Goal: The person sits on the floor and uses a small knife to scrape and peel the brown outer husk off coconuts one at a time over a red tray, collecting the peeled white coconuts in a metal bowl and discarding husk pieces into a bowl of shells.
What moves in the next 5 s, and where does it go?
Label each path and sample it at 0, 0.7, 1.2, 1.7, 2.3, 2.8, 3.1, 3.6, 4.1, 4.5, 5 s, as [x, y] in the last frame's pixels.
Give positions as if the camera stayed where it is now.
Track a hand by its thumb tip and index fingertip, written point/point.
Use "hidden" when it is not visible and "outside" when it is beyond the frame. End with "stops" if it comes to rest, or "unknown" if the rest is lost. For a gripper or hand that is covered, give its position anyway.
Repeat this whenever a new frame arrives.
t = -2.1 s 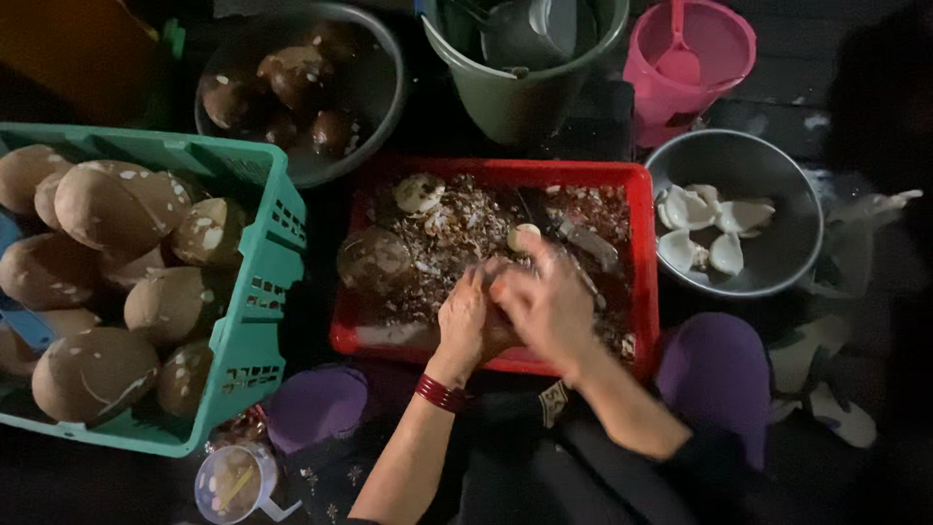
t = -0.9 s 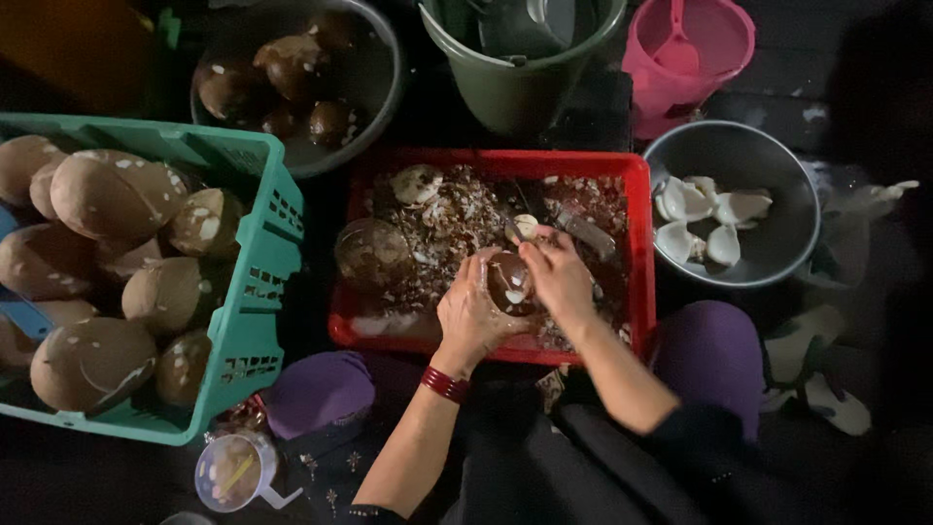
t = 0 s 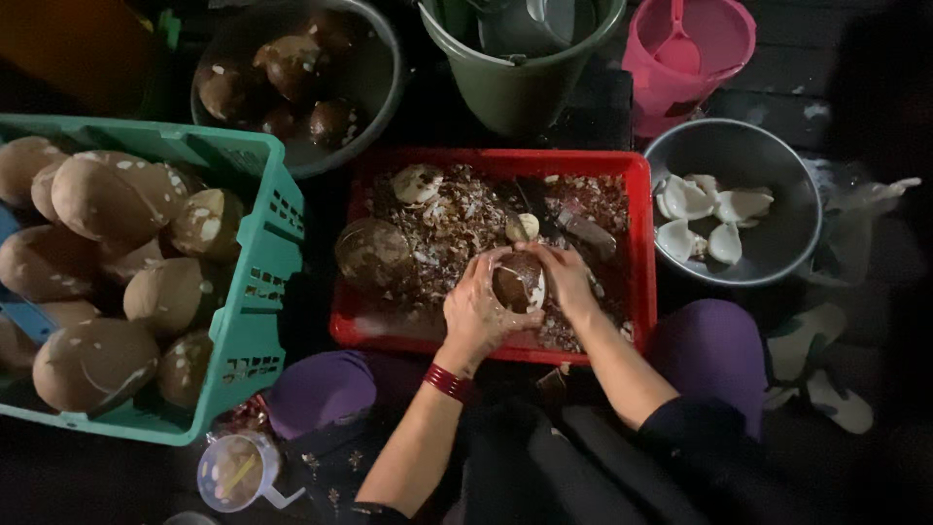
small dark knife: [522, 236] [517, 245] [514, 252] [518, 235] [526, 236] [482, 277] [535, 227] [530, 230] [529, 232] [526, 226] [491, 255]
left hand: [534, 311]/[501, 251] [523, 305]/[502, 248] [528, 290]/[500, 240] [530, 302]/[503, 246] [530, 297]/[501, 239] [536, 299]/[510, 246] [533, 316]/[521, 242] [519, 301]/[504, 245] [519, 301]/[502, 240] [522, 302]/[501, 244] [524, 290]/[498, 254]
right hand: [530, 248]/[518, 248] [519, 262]/[515, 260] [522, 263]/[515, 267] [519, 251]/[511, 254] [528, 263]/[528, 256] [519, 271]/[520, 260] [543, 232]/[533, 236] [533, 248]/[529, 250] [540, 246]/[534, 237] [521, 245]/[508, 244] [510, 259]/[504, 245]

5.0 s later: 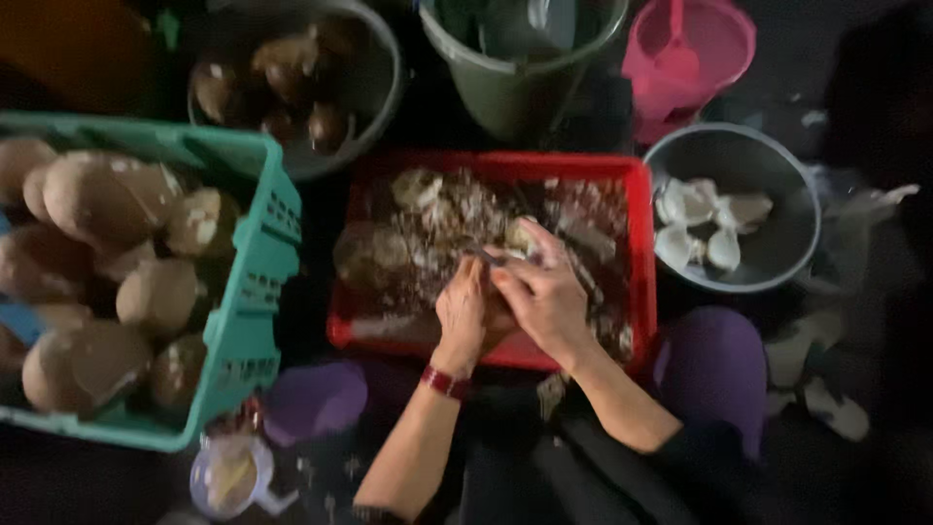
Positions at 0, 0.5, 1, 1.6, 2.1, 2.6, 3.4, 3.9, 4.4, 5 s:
brown coconut with white flesh: [499, 293] [508, 276] [504, 291] [501, 298] [508, 279] [502, 283] [505, 282] [500, 277] [501, 286] [494, 289]
small dark knife: [490, 260] [523, 233] [496, 260] [500, 258] [532, 231] [519, 240] [510, 243] [502, 262] [531, 231] [471, 289]
left hand: [523, 295]/[497, 258] [526, 305]/[491, 247] [541, 309]/[504, 251] [523, 306]/[488, 247] [524, 322]/[494, 245] [522, 313]/[501, 260] [526, 316]/[490, 255] [512, 289]/[488, 248] [517, 319]/[476, 249] [512, 297]/[493, 245]
right hand: [508, 263]/[503, 249] [535, 251]/[529, 249] [528, 267]/[527, 260] [515, 267]/[516, 256] [543, 248]/[529, 250] [512, 268]/[504, 259] [510, 264]/[514, 260] [522, 265]/[516, 256] [542, 253]/[533, 252] [515, 272]/[512, 265]

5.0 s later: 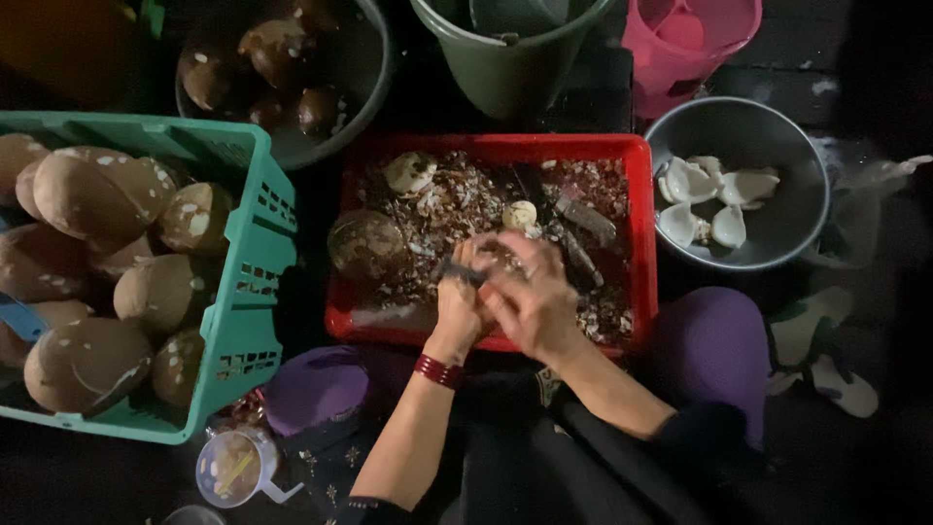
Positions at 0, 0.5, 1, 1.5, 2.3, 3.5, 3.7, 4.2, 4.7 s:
brown coconut with white flesh: [493, 274] [509, 272] [514, 272] [504, 266] [517, 265] [513, 269] [516, 266] [502, 267] [514, 278]
small dark knife: [469, 276] [518, 225] [528, 222] [514, 222] [535, 213] [525, 211] [543, 210] [473, 266] [536, 218]
left hand: [511, 282]/[491, 229] [527, 301]/[494, 242] [520, 300]/[499, 237] [503, 276]/[484, 228] [526, 291]/[500, 231] [535, 295]/[510, 233] [526, 301]/[499, 219] [521, 270]/[501, 229] [526, 317]/[500, 242]
right hand: [513, 257]/[510, 249] [517, 246]/[517, 243] [545, 219]/[536, 214] [515, 237]/[512, 238] [544, 220]/[538, 215] [537, 224]/[528, 228] [544, 232]/[543, 223] [507, 253]/[504, 243] [547, 241]/[532, 237]

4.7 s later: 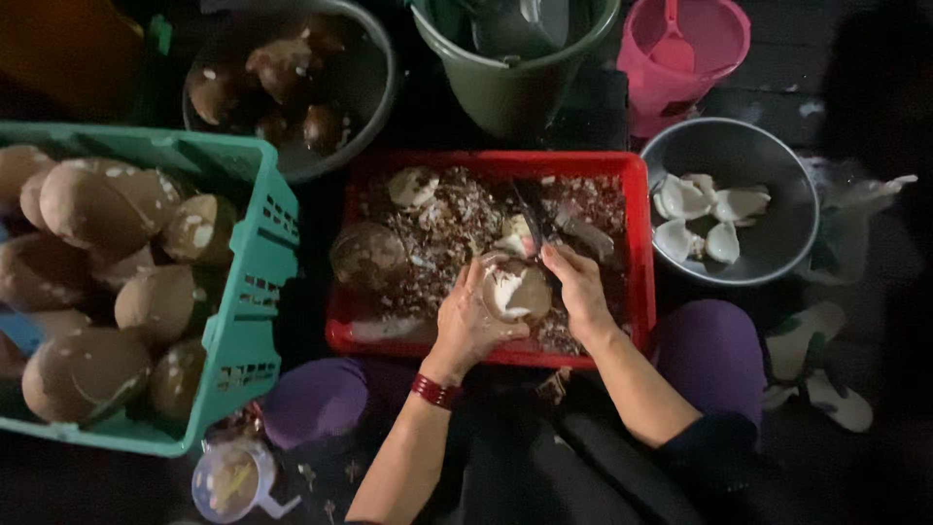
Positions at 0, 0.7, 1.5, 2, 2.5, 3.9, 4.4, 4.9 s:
brown coconut with white flesh: [513, 290] [517, 295] [510, 287] [514, 288] [502, 285] [503, 285] [503, 271] [502, 285]
small dark knife: [535, 232] [539, 221] [512, 249] [540, 226] [490, 254] [494, 255] [495, 256] [487, 252]
left hand: [525, 329]/[499, 255] [536, 313]/[503, 253] [533, 314]/[503, 252] [537, 313]/[505, 243] [527, 291]/[502, 252] [525, 308]/[491, 253] [509, 278]/[503, 248] [529, 287]/[499, 245]
right hand: [545, 254]/[531, 250] [536, 246]/[531, 238] [522, 263]/[517, 257] [542, 247]/[536, 247] [521, 271]/[518, 261] [518, 261]/[517, 260] [523, 265]/[521, 254] [517, 255]/[514, 250]

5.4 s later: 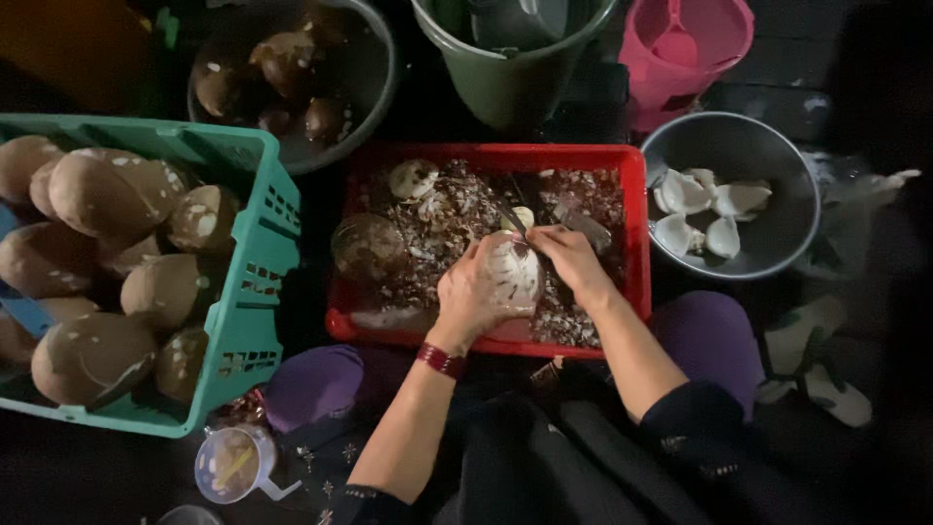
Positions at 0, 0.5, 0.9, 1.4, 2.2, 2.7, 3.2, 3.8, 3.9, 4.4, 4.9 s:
small dark knife: [516, 222] [492, 253] [474, 272] [502, 230] [513, 231] [527, 222] [519, 218] [491, 249] [537, 218] [490, 239] [497, 238]
left hand: [525, 302]/[501, 239] [517, 266]/[498, 241] [522, 274]/[504, 233] [518, 294]/[500, 240] [531, 300]/[501, 239] [493, 288]/[508, 234] [524, 291]/[495, 239] [514, 283]/[488, 230] [513, 294]/[487, 237] [526, 275]/[492, 227] [522, 290]/[493, 241]
right hand: [525, 238]/[519, 240] [517, 253]/[515, 237] [508, 257]/[511, 250] [509, 249]/[510, 247] [516, 249]/[514, 237] [538, 235]/[530, 234] [518, 242]/[515, 243] [513, 250]/[511, 239] stops

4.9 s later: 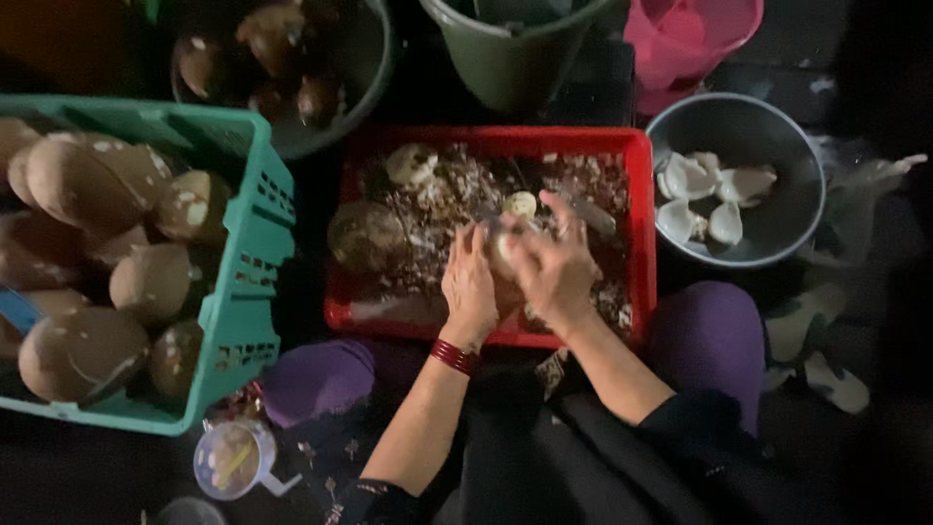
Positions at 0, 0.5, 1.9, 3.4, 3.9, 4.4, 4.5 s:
brown coconut with white flesh: [504, 264] [508, 247] [475, 241] [363, 138] hidden hidden hidden
small dark knife: [499, 227] [548, 202] hidden hidden hidden hidden hidden
left hand: [524, 280]/[494, 230] [530, 289]/[484, 229] [467, 248]/[446, 216] [370, 154]/[323, 128] [360, 77]/[351, 56] [336, 91]/[331, 76] [334, 86]/[328, 69]
right hand: [515, 240]/[516, 233] [557, 223]/[551, 221] [539, 232]/[542, 198] [519, 202]/[506, 185] [357, 57]/[351, 30] [360, 84]/[369, 93] [365, 78]/[361, 61]

